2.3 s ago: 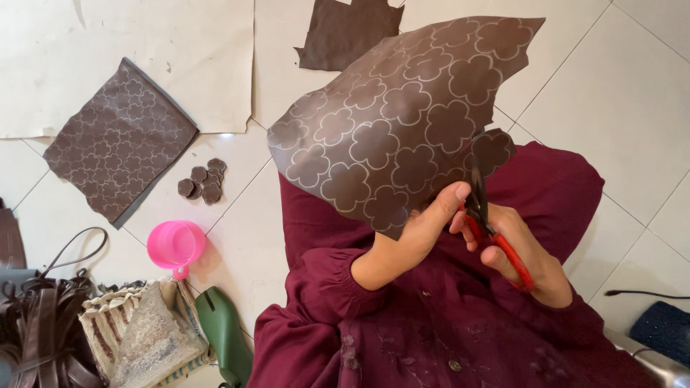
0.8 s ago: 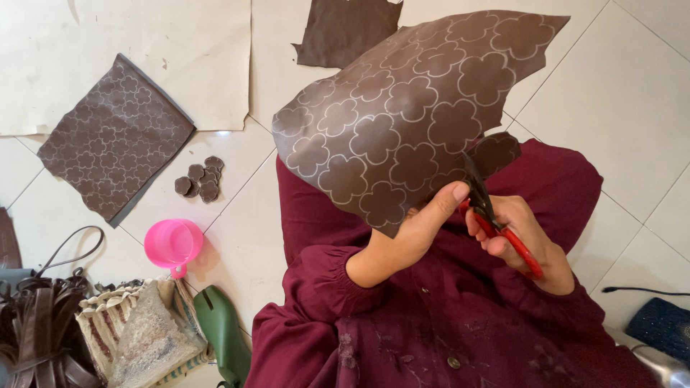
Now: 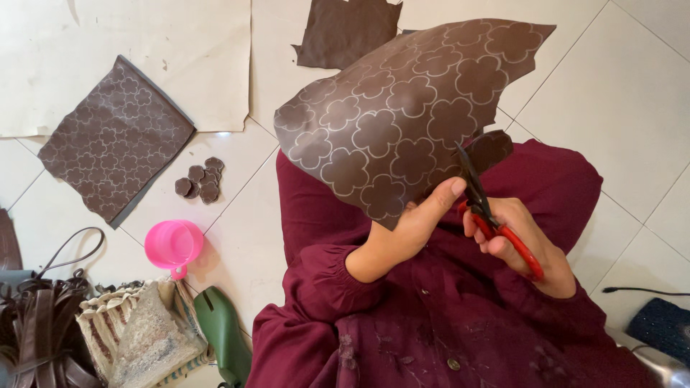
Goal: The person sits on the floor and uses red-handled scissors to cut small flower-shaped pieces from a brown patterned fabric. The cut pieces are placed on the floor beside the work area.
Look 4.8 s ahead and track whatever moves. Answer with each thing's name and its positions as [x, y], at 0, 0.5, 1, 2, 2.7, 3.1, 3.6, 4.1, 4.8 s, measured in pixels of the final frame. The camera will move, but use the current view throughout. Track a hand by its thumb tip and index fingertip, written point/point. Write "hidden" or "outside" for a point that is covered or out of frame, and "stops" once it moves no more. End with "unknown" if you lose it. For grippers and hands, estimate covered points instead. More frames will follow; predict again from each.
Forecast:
red-handled scissors: [485, 216] [481, 211] [475, 207] [534, 161] [543, 60] [571, 83] [548, 88] [539, 81] [586, 41]
brown flower-patterned fabric sheet: [401, 113] [399, 111] [392, 109] [372, 92] stops
small brown fabric flower piece: hidden hidden hidden [458, 19] [458, 19] [458, 19] [458, 19] [468, 27] [499, 51]
left hand: [456, 186]/[460, 181] [450, 180]/[451, 176] [448, 173]/[447, 179] [387, 122]/[377, 121] [650, 371]/outside [568, 40]/[588, 21] [453, 29]/[449, 11] [450, 34]/[451, 27] [500, 55]/[514, 47]
right hand: [502, 247]/[474, 234] [499, 239]/[476, 236] [486, 232]/[474, 235] [550, 165]/[497, 174] [566, 37]/[524, 47] [594, 68]/[561, 65] [559, 74]/[536, 79] [539, 71]/[519, 78] [564, 49]/[525, 47]

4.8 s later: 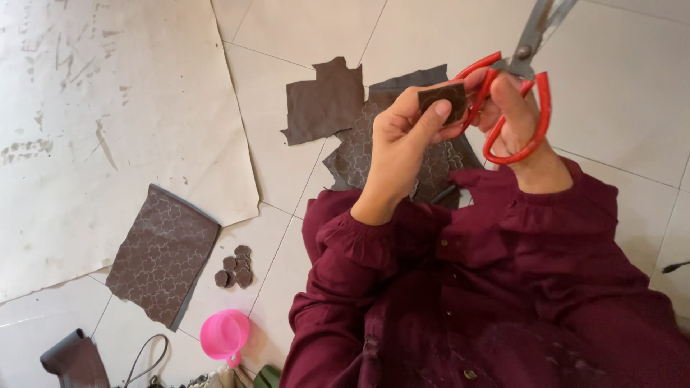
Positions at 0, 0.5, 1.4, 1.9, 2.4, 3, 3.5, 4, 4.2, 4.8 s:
red-handled scissors: [517, 70] [545, 57] [463, 116] [461, 121] [458, 119] [457, 124] [458, 122] [464, 125] [463, 109] [456, 120]
small brown fabric flower piece: [442, 102] [468, 68] [427, 84] [426, 92] [425, 94] [423, 94] [422, 93] [419, 93] [412, 93] [423, 94]
left hand: [443, 106]/[454, 94] [471, 68]/[479, 54] [433, 90]/[423, 67] [433, 95]/[424, 77] [430, 100]/[419, 77] [429, 99]/[418, 82] [427, 97]/[418, 80] [424, 100]/[404, 82] [419, 96]/[405, 83] [431, 100]/[427, 92]
right hand: [500, 82]/[469, 86] [499, 86]/[494, 75] [468, 132]/[438, 132] [472, 129]/[439, 134] [476, 127]/[439, 145] [476, 136]/[448, 152] [477, 134]/[453, 152] [480, 132]/[472, 156] [477, 126]/[458, 141] [469, 136]/[443, 138]

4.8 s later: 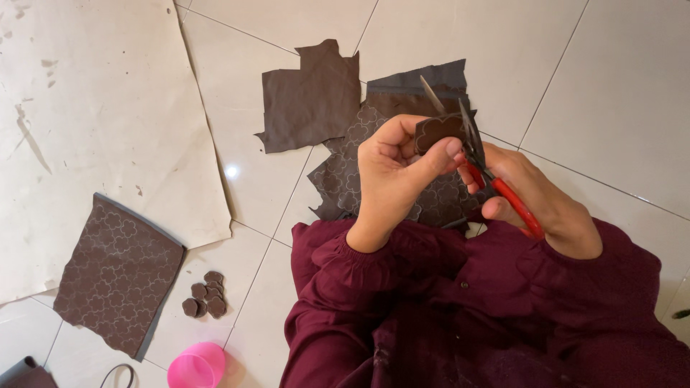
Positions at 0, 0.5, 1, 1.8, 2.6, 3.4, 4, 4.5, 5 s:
red-handled scissors: [481, 169] [487, 174] [481, 174] [486, 173] [498, 165] [506, 145] [476, 157] [475, 162] [475, 165]
small brown fabric flower piece: [440, 134] [444, 136] [441, 136] [442, 138] [439, 138] [464, 144] [440, 116] [439, 126] [438, 132]
left hand: [450, 143]/[445, 129] [453, 148]/[447, 138] [448, 137]/[442, 138] [449, 141]/[446, 141] [447, 146]/[441, 144] [467, 155]/[460, 151] [445, 130]/[447, 123] [450, 133]/[449, 135] [449, 140]/[446, 142]
right hand: [502, 211]/[457, 178] [509, 211]/[455, 162] [510, 210]/[458, 177] [510, 204]/[461, 185] [529, 201]/[498, 194] [464, 162]/[471, 163] [475, 187]/[445, 156] [477, 192]/[447, 171] [479, 189]/[447, 170]

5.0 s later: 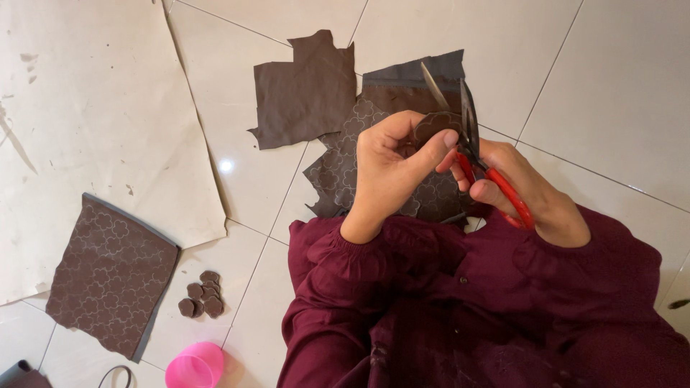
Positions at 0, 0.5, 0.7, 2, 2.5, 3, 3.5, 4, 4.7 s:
red-handled scissors: [477, 163] [481, 163] [482, 163] [486, 162] [485, 162] [486, 160] [481, 153] [485, 136] [479, 133]
small brown fabric flower piece: [438, 128] [436, 130] [437, 130] [441, 133] [441, 133] [439, 128] [440, 126] [445, 122] [427, 102]
left hand: [449, 137]/[446, 138] [449, 138]/[446, 139] [448, 141]/[446, 142] [453, 143]/[448, 148] [453, 139]/[451, 143] [450, 136]/[447, 140] [450, 131]/[445, 142] [454, 129]/[453, 131] [431, 111]/[431, 106]
right hand: [481, 189]/[447, 167] [496, 192]/[475, 188] [495, 192]/[471, 186] [517, 190]/[471, 184] [520, 192]/[481, 191] [521, 189]/[476, 192] [509, 181]/[457, 179] [506, 167]/[472, 171] [468, 161]/[453, 148]

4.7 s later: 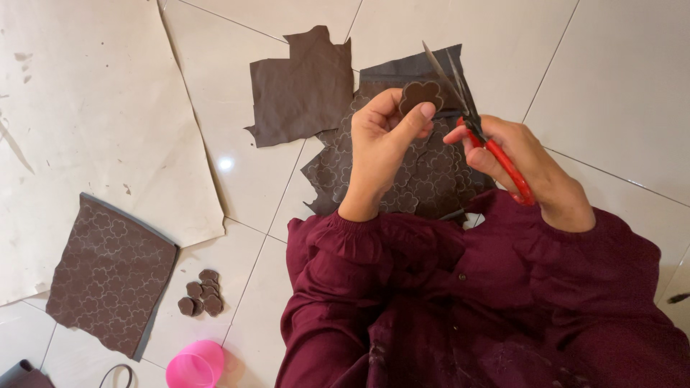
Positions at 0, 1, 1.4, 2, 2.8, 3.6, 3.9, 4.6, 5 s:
red-handled scissors: [475, 128] [465, 136] [478, 112] [493, 104] [478, 106] [505, 86] [522, 79] [566, 67] [473, 103]
brown flower-patterned fabric sheet: [345, 156] [345, 156] [345, 156] [345, 156] [345, 156] [426, 127] [445, 125] [404, 84] [412, 78]
small brown fabric flower piece: [422, 98] [427, 101] [412, 88] [254, 130] [176, 307] stops
left hand: [427, 107]/[427, 102] [434, 108]/[434, 103] [415, 94]/[421, 77] [245, 130]/[252, 121] [308, 147]/[281, 122] [394, 100]/[397, 84] [384, 94]/[383, 68] [405, 135]/[400, 124] [412, 139]/[409, 126]
right hand: [465, 156]/[450, 144] [474, 159]/[459, 167] [463, 128]/[465, 142] [477, 120]/[503, 126] [465, 127]/[491, 121] [479, 100]/[496, 95] [505, 79]/[494, 85] [521, 73]/[536, 69] [452, 120]/[470, 98]

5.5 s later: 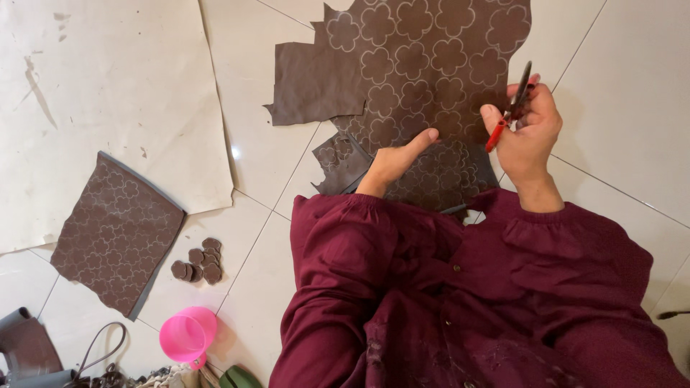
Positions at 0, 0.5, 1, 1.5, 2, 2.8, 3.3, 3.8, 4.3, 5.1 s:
red-handled scissors: [511, 110] [496, 99] [432, 146] [425, 146] [429, 143] [431, 142] [432, 143] [433, 143] [517, 102] [475, 124]
brown flower-patterned fabric sheet: [431, 65] [375, 62] [311, 73] [339, 70] [349, 74] [354, 78] [349, 76] [342, 75] [422, 106] [354, 74]
left hand: [430, 134]/[416, 148] [411, 108]/[430, 122] [360, 93]/[368, 84] [382, 98]/[394, 94] [387, 97]/[391, 90] [394, 102]/[399, 95] [393, 102]/[400, 95] [390, 100]/[392, 93] [402, 120]/[398, 102] [393, 108]/[390, 92]
right hand: [484, 108]/[507, 100] [466, 117]/[479, 103] [418, 160]/[426, 163] [419, 160]/[422, 168] [424, 153]/[426, 169] [426, 154]/[434, 171] [426, 154]/[437, 173] [429, 153]/[438, 174] [473, 118]/[489, 121] [458, 139]/[468, 145]

